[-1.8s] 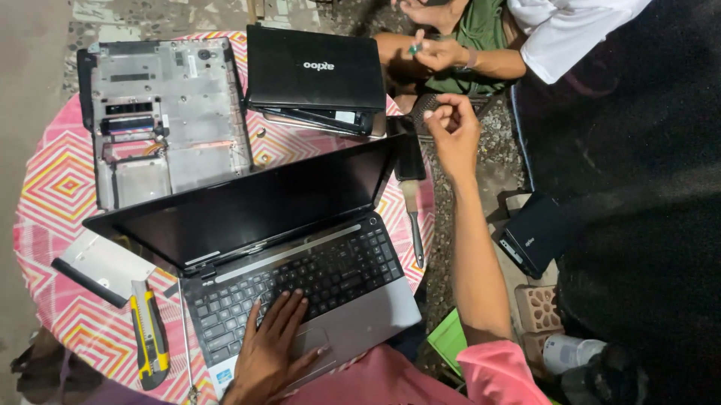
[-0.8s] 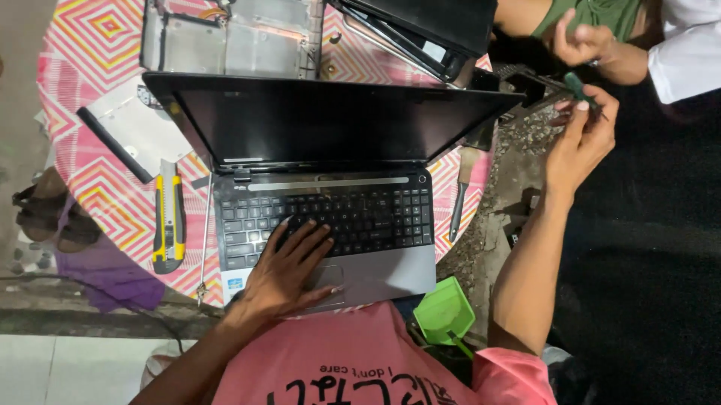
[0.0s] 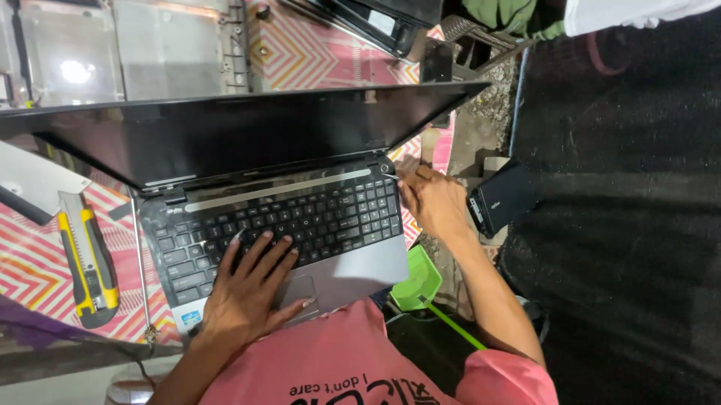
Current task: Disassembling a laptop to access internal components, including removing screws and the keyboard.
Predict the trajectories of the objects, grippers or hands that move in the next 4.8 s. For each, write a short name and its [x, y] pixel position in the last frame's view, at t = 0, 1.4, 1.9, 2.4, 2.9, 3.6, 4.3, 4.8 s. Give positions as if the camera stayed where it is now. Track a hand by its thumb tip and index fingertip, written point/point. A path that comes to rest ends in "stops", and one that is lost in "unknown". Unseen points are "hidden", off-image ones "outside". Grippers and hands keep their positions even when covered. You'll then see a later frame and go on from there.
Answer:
small green-handled screwdriver: [397, 179] [386, 189] [370, 198] [401, 219] [404, 235] [357, 258] [297, 288] [259, 290]
open black and silver laptop: [268, 186] [267, 184] [267, 188] [270, 192] [277, 202] [283, 209] [251, 216] [234, 209]
left hand: [304, 301]/[294, 249] [309, 300]/[294, 253] [306, 306]/[292, 260] [197, 312]/[151, 290] [195, 325]/[174, 295] [203, 313]/[185, 293] [181, 331]/[178, 294] [183, 321]/[180, 289]
right hand: [404, 181]/[406, 182] [386, 192]/[386, 190] [369, 200]/[370, 200] [397, 211]/[397, 206] [398, 223]/[398, 219] [389, 268]/[377, 254] [320, 293]/[313, 283] [291, 288]/[295, 290]

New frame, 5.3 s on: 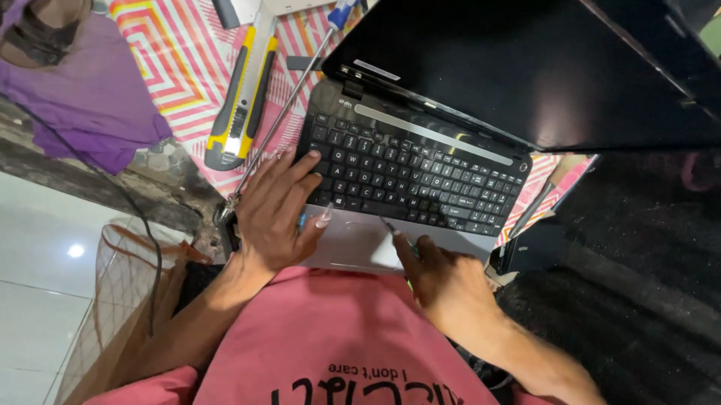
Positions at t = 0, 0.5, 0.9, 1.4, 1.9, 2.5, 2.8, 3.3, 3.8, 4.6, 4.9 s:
small green-handled screwdriver: [394, 232] [389, 234] [384, 236] [379, 239] [372, 242] [378, 240] [401, 236] hidden hidden [382, 252] [327, 234]
open black and silver laptop: [434, 127] [420, 134] [418, 135] [420, 143] [437, 144] [446, 148] [446, 152] [441, 149] [437, 144] [450, 144] [457, 156]
left hand: [323, 217]/[320, 180] [321, 228]/[318, 180] [316, 227]/[316, 181] [305, 234]/[313, 189] [307, 236]/[312, 180] [289, 249]/[297, 182] [297, 249]/[301, 184] [303, 242]/[299, 181] [305, 237]/[299, 178] [346, 249]/[342, 195] [313, 275]/[318, 196]
right hand: [415, 264]/[401, 235] [408, 250]/[403, 245] [408, 263]/[397, 244] [391, 269]/[384, 243] [369, 253]/[369, 234] [384, 259]/[380, 240] [417, 259]/[407, 239] [422, 248]/[418, 247] [397, 250]/[389, 231] [373, 256]/[373, 240] [323, 244]/[322, 228]

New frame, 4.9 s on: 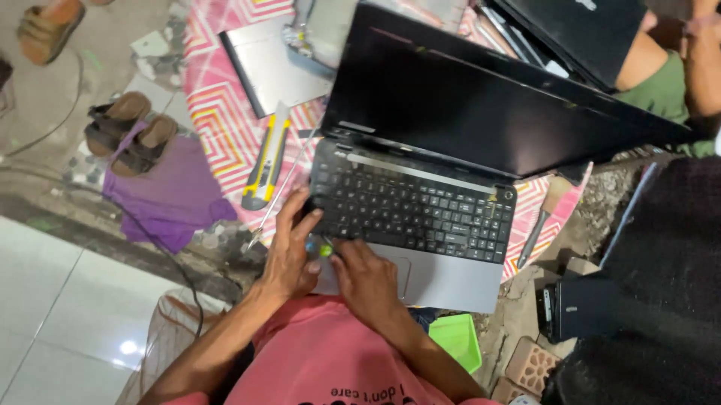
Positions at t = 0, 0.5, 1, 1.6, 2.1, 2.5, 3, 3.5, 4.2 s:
small green-handled screwdriver: [335, 251] [352, 260] [435, 271] [521, 283] [536, 231] [533, 220] [525, 227] [535, 184] [549, 203]
open black and silver laptop: [419, 166] [420, 169] [419, 169] [415, 162] [416, 163] [413, 156] [416, 161] [407, 145] [406, 155]
black laptop keyboard: [410, 213] [410, 213] [410, 213] [397, 212] [400, 212] [400, 206] [408, 205] [398, 196] [405, 201]
left hand: [317, 269]/[320, 209] [326, 250]/[308, 206] [321, 207]/[315, 195] [317, 207]/[302, 197] [322, 209]/[317, 193] [329, 219]/[319, 198] [341, 223]/[318, 198] [338, 222]/[319, 197] [323, 220]/[299, 197]
right hand: [331, 258]/[331, 247] [345, 259]/[345, 249] [437, 290]/[430, 286] [517, 286]/[515, 277] [538, 234]/[533, 226] [530, 218]/[529, 224] [520, 223]/[522, 230] [520, 181]/[522, 182] [538, 197]/[555, 220]

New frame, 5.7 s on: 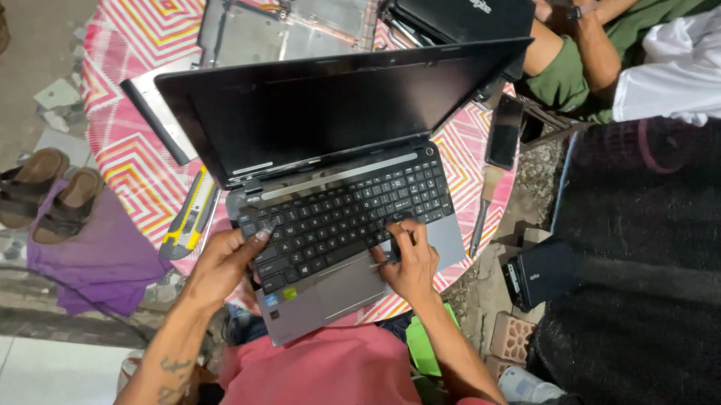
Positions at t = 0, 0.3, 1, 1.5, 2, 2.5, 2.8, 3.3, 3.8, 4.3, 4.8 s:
small green-handled screwdriver: [393, 243] [399, 239] [459, 230] [461, 231] [449, 246] [467, 222] [481, 206] [457, 162] [446, 167] [490, 136] [453, 146]
open black and silver laptop: [332, 171] [336, 166] [349, 159] [349, 154] [355, 158] [346, 155] [344, 155] [341, 156] [340, 154] [344, 164] [347, 159]
black laptop keyboard: [347, 222] [348, 219] [356, 211] [353, 205] [358, 209] [351, 208] [348, 208] [351, 206] [356, 198] [363, 208] [353, 210]
left hand: [266, 237]/[265, 264] [259, 235]/[263, 255] [353, 252]/[356, 268] [360, 231]/[364, 229] [356, 253]/[353, 269] [352, 253]/[361, 259] [353, 245]/[364, 251] [364, 238]/[371, 244] [348, 212]/[369, 227] [350, 228]/[377, 243] [356, 231]/[369, 238]
right hand: [375, 247]/[389, 229] [383, 239]/[380, 227] [443, 223]/[460, 211] [438, 229]/[459, 213] [446, 237]/[441, 226] [464, 221]/[469, 225] [470, 205]/[471, 205] [455, 165]/[457, 155] [440, 167]/[448, 165] [451, 153]/[447, 144] [457, 149]/[450, 146]

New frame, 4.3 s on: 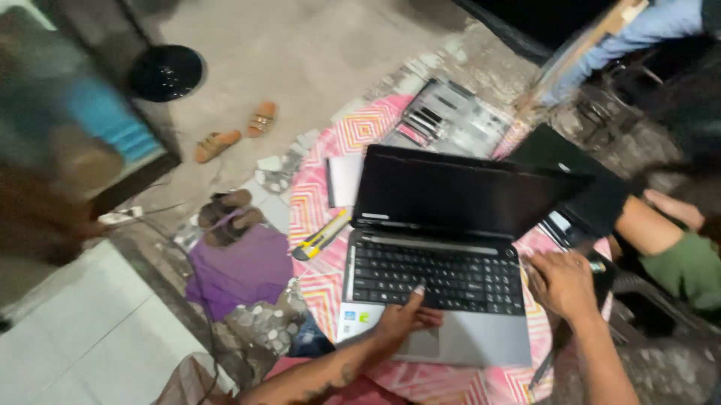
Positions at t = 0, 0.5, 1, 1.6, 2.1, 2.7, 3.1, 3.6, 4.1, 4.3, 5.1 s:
small green-handled screwdriver: [569, 266] [532, 265] [522, 257] [501, 216] [478, 221] [492, 231] [495, 249] [502, 262] [555, 290] [562, 323] [484, 332]
left hand: [421, 288]/[438, 315] [425, 292]/[434, 309] [423, 288]/[434, 322] [416, 288]/[437, 322] [419, 288]/[442, 321] [424, 294]/[441, 328] [392, 308]/[393, 295] [364, 274]/[362, 276] [367, 266]/[360, 249] [367, 266]/[367, 253] [365, 273]/[370, 253]
right hand: [529, 269]/[526, 261] [534, 268]/[529, 265] [484, 258]/[488, 257] [452, 225]/[456, 224] [451, 242]/[455, 246] [463, 251]/[469, 257] [471, 261]/[469, 258] [468, 265]/[466, 267] [557, 292]/[554, 288] [556, 315]/[549, 319] [484, 335]/[482, 330]

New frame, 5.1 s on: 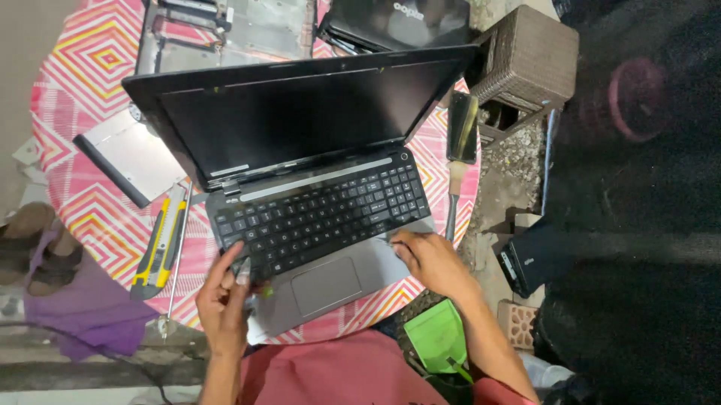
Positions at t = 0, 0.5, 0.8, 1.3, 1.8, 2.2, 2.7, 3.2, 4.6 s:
small green-handled screwdriver: [395, 242] [377, 245] [398, 243] [403, 243] [417, 232] [447, 207] [449, 149] [430, 179] [400, 245]
left hand: [243, 277]/[236, 245] [282, 258]/[296, 270] [280, 262]/[290, 271] [282, 265]/[279, 256] [326, 244]/[340, 251] [325, 245]/[340, 251] [326, 242]/[343, 252] [339, 245]/[345, 236] [349, 265]/[349, 258]
right hand: [396, 247]/[393, 239] [376, 246]/[384, 248] [396, 241]/[402, 244] [402, 240]/[404, 240] [416, 231]/[419, 230] [443, 200]/[440, 202] [419, 163]/[420, 161] [430, 180]/[427, 179] [399, 244]/[402, 250]

